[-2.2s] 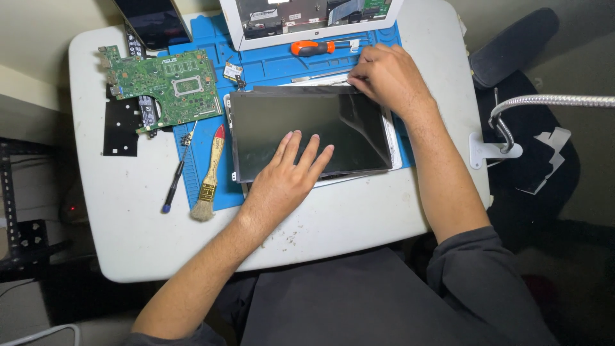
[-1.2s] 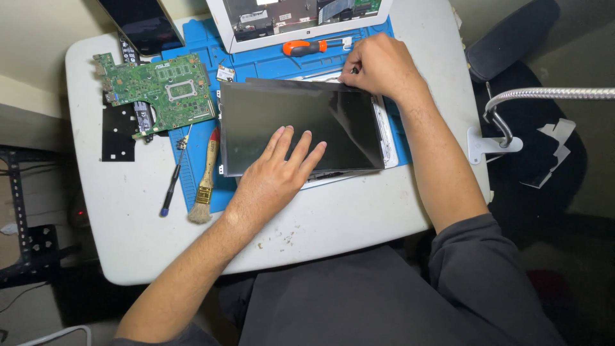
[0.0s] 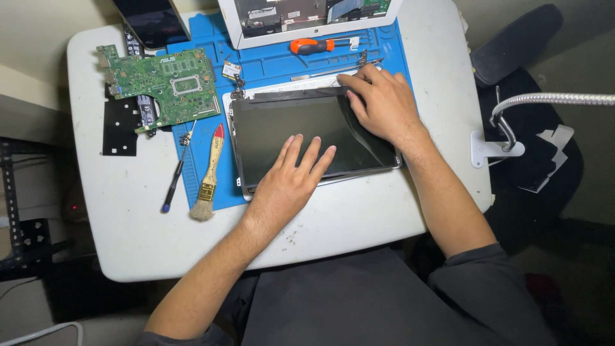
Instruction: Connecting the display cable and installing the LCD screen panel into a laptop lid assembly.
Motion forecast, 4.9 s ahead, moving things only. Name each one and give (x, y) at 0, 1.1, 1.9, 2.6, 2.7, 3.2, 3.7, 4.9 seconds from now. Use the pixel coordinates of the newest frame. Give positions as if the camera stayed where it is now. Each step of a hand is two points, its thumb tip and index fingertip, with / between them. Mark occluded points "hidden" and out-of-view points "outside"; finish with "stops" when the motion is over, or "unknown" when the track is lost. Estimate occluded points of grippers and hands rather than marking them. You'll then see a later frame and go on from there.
left hand: (306, 174)/(331, 151) (299, 168)/(331, 148) (305, 164)/(332, 148) (305, 165)/(333, 150) (305, 164)/(332, 151) (302, 158)/(329, 143) (294, 161)/(327, 143) (303, 175)/(321, 159)
right hand: (349, 94)/(342, 81) (341, 78)/(343, 79) (339, 77)/(342, 74) (364, 84)/(351, 78) (370, 88)/(352, 80) (365, 91)/(350, 80) (362, 95)/(343, 80) (383, 106)/(375, 95)

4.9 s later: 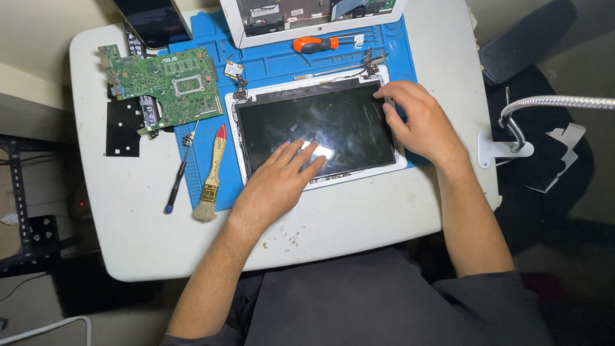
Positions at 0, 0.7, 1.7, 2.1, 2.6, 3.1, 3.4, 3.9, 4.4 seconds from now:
left hand: (303, 176)/(322, 159) (308, 156)/(294, 118) (308, 146)/(293, 108) stops
right hand: (385, 106)/(376, 95) (339, 155)/(347, 111) (319, 147)/(328, 98) (328, 113)/(340, 76) (325, 117)/(340, 76) (324, 112)/(334, 81) (322, 112)/(336, 81) (323, 113)/(337, 80) (344, 110)/(360, 77)

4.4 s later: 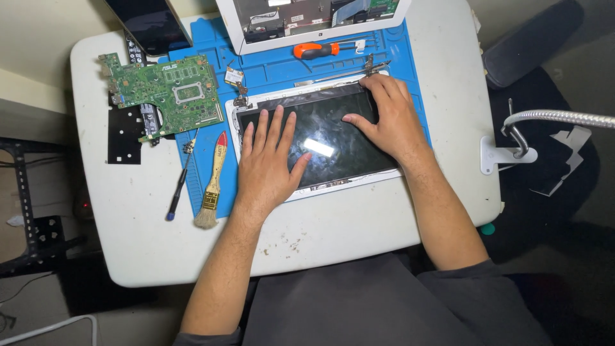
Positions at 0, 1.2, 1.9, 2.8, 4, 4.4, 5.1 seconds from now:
black precision screwdriver with blue cap: (183, 176) (183, 176) (166, 202) (126, 198) (194, 139) (190, 140) (233, 200)
left hand: (310, 155)/(294, 116) (257, 159)/(243, 137) (148, 222)/(145, 218) (60, 206)/(80, 204) (126, 144)/(149, 140) (123, 146)/(146, 143) (165, 216)/(190, 209)
right hand: (345, 118)/(361, 84) (320, 162)/(314, 107) (312, 163)/(305, 120) (283, 198)/(279, 146) (410, 121)/(413, 119) (376, 123)/(394, 117) (348, 156)/(353, 141)

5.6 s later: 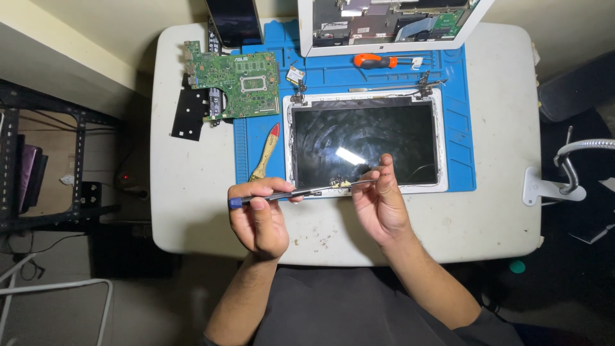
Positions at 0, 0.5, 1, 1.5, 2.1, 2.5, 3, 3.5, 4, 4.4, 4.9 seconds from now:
black precision screwdriver with blue cap: (300, 193) (301, 195) (303, 198) (300, 202) (296, 199) (269, 178) (255, 98) (262, 92) (267, 93) (269, 93) (274, 94)
left hand: (252, 201)/(266, 195) (252, 208)/(267, 200) (258, 216)/(271, 209) (275, 212)/(271, 209) (270, 208)/(266, 206) (247, 188)/(242, 184) (244, 84)/(249, 85) (257, 79)/(260, 81) (266, 80)/(266, 80) (266, 81)/(268, 80) (273, 82)/(273, 80)
right hand: (387, 176)/(388, 160) (382, 177)/(383, 164) (379, 174)/(377, 161) (376, 173)/(372, 159) (375, 175)/(374, 158) (370, 167)/(361, 145) (310, 141)/(302, 117) (315, 138)/(288, 115) stops

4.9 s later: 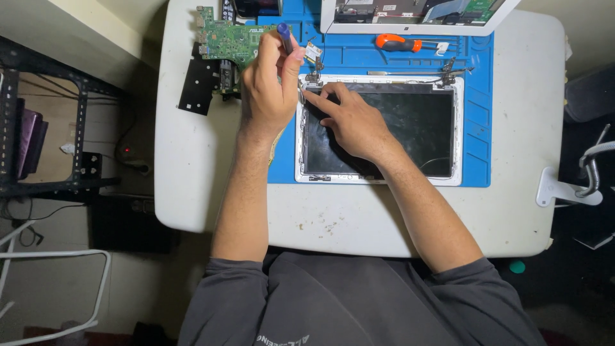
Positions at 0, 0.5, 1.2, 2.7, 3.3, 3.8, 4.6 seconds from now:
black precision screwdriver with blue cap: (294, 64) (298, 67) (305, 63) (312, 69) (311, 68) (305, 64) (288, 77)
left hand: (295, 51)/(294, 49) (296, 53)/(307, 43) (300, 66)/(295, 24) (308, 61)/(318, 42) (321, 54)/(313, 36) (305, 53)/(305, 32) (260, 63)/(226, 49)
right hand: (328, 119)/(306, 92) (328, 119)/(307, 94) (314, 89)/(306, 57) (303, 72)/(307, 75) (294, 71)/(320, 74) (297, 71)/(289, 60) (494, 133)/(495, 128)

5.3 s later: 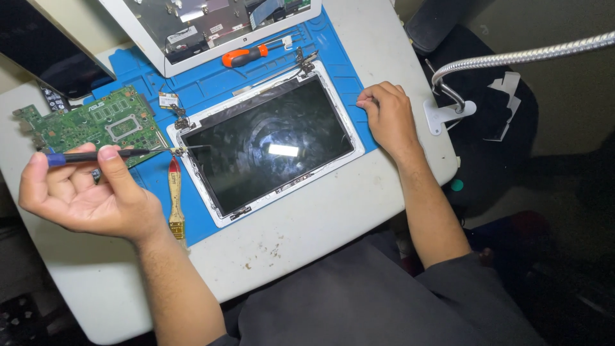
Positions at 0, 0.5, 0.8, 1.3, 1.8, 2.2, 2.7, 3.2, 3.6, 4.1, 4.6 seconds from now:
black precision screwdriver with blue cap: (137, 152) (197, 151) (219, 152) (214, 152) (217, 153) (222, 156) (310, 60) (333, 32) (334, 34) (333, 34) (340, 43)
left hand: (99, 151)/(42, 161) (152, 152)/(104, 158) (177, 150)/(123, 151) (171, 152)/(117, 154) (179, 152)/(126, 154) (192, 158)/(136, 160) (314, 50)/(310, 21) (341, 27)/outside (340, 27)/outside (339, 28)/outside (336, 40)/(356, 7)
right hand: (362, 99)/(358, 102) (305, 150)/(315, 131) (300, 151)/(313, 134) (296, 149)/(312, 134) (294, 150)/(313, 134) (291, 153)/(310, 133) (310, 93)/(321, 69) (326, 75)/(339, 57) (329, 74)/(338, 57) (329, 75)/(337, 57) (332, 70)/(329, 43)

